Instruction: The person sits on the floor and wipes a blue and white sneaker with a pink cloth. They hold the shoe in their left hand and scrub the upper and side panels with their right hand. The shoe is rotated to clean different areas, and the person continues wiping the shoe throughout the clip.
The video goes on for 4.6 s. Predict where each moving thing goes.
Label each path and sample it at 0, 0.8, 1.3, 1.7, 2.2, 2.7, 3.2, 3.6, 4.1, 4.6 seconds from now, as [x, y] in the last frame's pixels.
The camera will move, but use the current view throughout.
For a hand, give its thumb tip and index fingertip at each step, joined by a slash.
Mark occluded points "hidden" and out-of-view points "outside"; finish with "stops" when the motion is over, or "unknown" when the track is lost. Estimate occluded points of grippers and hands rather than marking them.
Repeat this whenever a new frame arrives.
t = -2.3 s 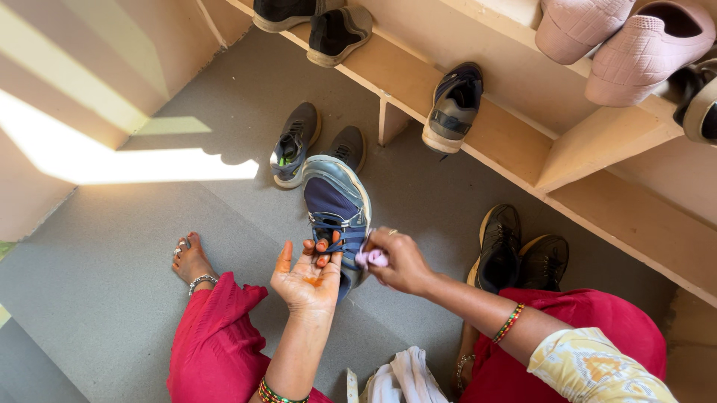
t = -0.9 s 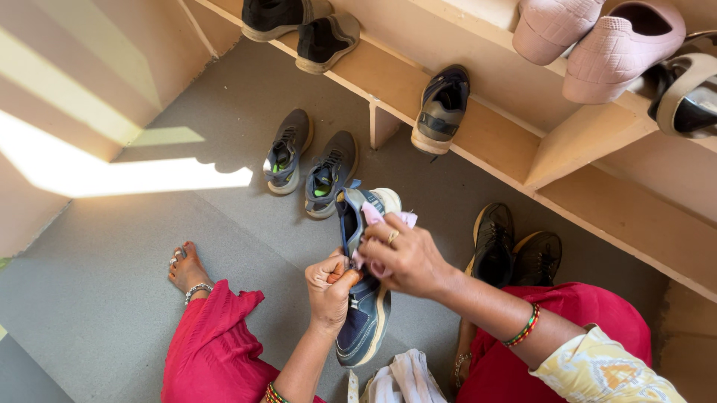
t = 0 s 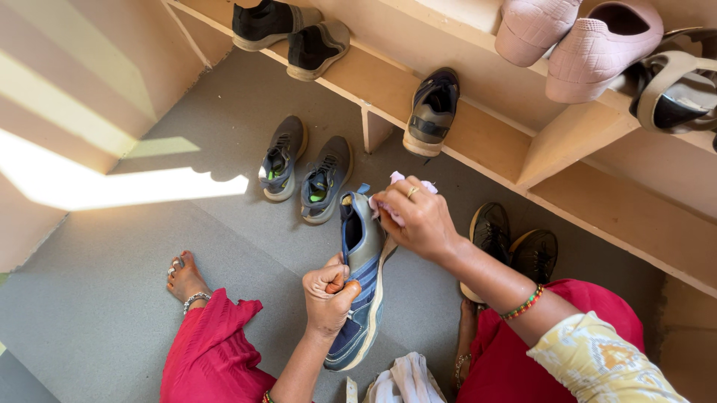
blue and white sneaker: [363, 275] [362, 277] [366, 279] [372, 288] [364, 278] stops
pink cloth: [401, 193] [386, 223] [404, 211] [413, 180] [393, 209] [390, 212] [398, 207] [402, 195] [402, 192] [401, 202]
left hand: [354, 285]/[329, 293] [354, 286]/[330, 292] [359, 290]/[334, 295] [361, 298]/[339, 303] [354, 287]/[330, 294] [352, 285]/[328, 294] [352, 285]/[327, 294] [350, 287]/[327, 297] stops
right hand: [382, 212]/[381, 202] [370, 261]/[365, 250] [375, 240]/[376, 235] [382, 203]/[381, 193] [407, 189]/[400, 167] [371, 241]/[370, 231] [376, 231]/[369, 220] [372, 226]/[377, 218] [377, 221]/[371, 218] [377, 233]/[367, 228]

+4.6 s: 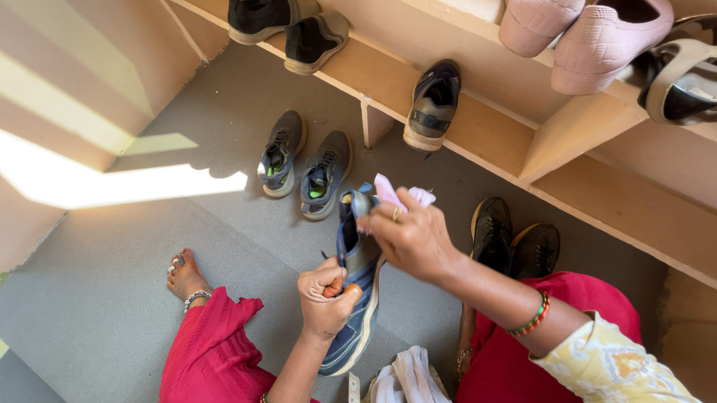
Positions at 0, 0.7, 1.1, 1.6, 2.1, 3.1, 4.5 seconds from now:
blue and white sneaker: [361, 278] [356, 280] [349, 270] [335, 263] [324, 259] [305, 252] [352, 271]
pink cloth: [398, 197] [380, 233] [413, 182] [390, 208] [369, 272] [364, 271] [394, 221]
left hand: [351, 288]/[328, 296] [350, 283]/[326, 292] [335, 279]/[310, 291] [319, 269]/[294, 284] [308, 268]/[285, 283] [289, 249]/[272, 273] [344, 278]/[320, 290]
right hand: [374, 229]/[364, 224] [362, 270]/[352, 260] [398, 195]/[393, 179] [365, 239]/[363, 227] [358, 298]/[347, 287] [344, 309]/[342, 301] [366, 254]/[362, 240]

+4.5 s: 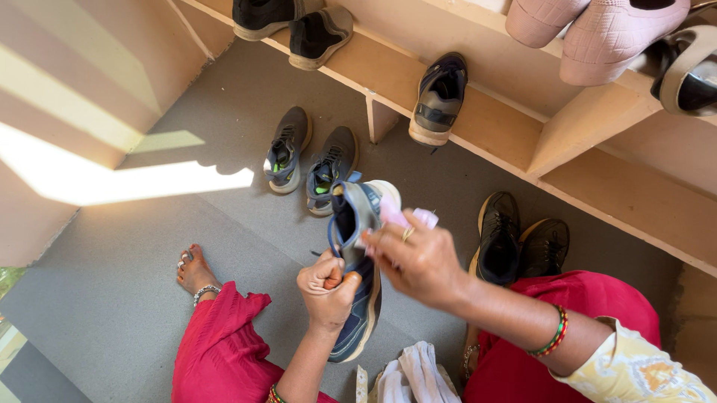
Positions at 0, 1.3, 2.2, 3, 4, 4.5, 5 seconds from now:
blue and white sneaker: [358, 269] [362, 269] [365, 275] [368, 279] [358, 268] [352, 267] [345, 261]
pink cloth: [400, 218] [414, 193] [404, 202] [405, 178] [391, 206] [415, 178] [397, 197]
left hand: [351, 276]/[327, 288] [353, 278]/[331, 291] [361, 283]/[338, 294] [363, 287]/[342, 296] [351, 275]/[329, 288] [342, 276]/[319, 289] [332, 265]/[307, 281]
right hand: [372, 252]/[368, 237] [388, 220]/[385, 207] [376, 232]/[375, 226] [376, 208]/[372, 197] [364, 239]/[368, 235] [391, 198]/[390, 184] [376, 221]/[372, 209]

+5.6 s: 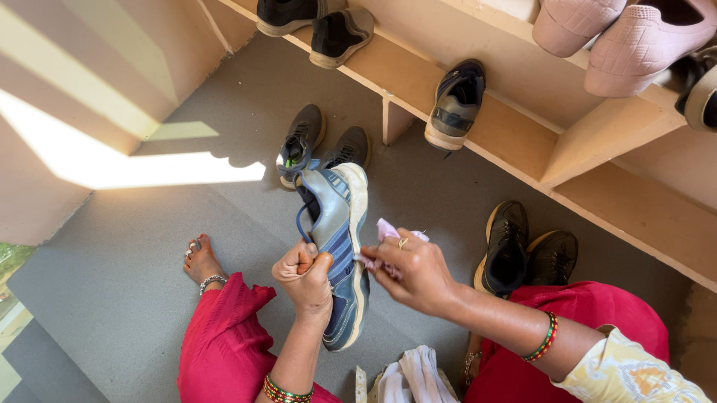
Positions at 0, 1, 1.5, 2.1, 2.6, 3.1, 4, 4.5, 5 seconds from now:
blue and white sneaker: [339, 253] [373, 276] [377, 274] [377, 276] [381, 281] [373, 277] [377, 279] [386, 286] [375, 282]
pink cloth: [391, 241] [408, 223] [417, 209] [428, 185] [423, 185] [406, 229] [413, 217] [428, 178] [402, 233]
left hand: [326, 258]/[303, 275] [368, 271]/[348, 283] [372, 275]/[349, 286] [373, 281]/[352, 291] [376, 288]/[354, 296] [368, 278]/[345, 289] [372, 282]/[350, 293] [379, 294]/[357, 302] [368, 279]/[345, 290]
right hand: [374, 273]/[366, 258] [383, 249]/[377, 230] [394, 234]/[390, 215] [400, 210]/[399, 201] [398, 211]/[398, 202] [386, 258]/[383, 247] [386, 242]/[387, 233] [397, 200]/[398, 193] [377, 266]/[377, 258]

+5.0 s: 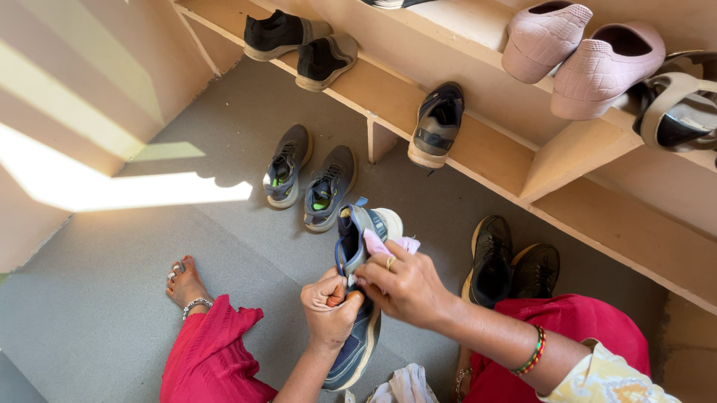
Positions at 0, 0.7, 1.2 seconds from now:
blue and white sneaker: [361, 297] [350, 289] [339, 278]
pink cloth: [387, 247] [390, 229] [370, 282]
left hand: [355, 294]/[331, 305] [337, 285]/[312, 298] [325, 274]/[302, 291]
right hand: [363, 280]/[363, 272] [377, 246]/[373, 232] [360, 306]/[354, 289]

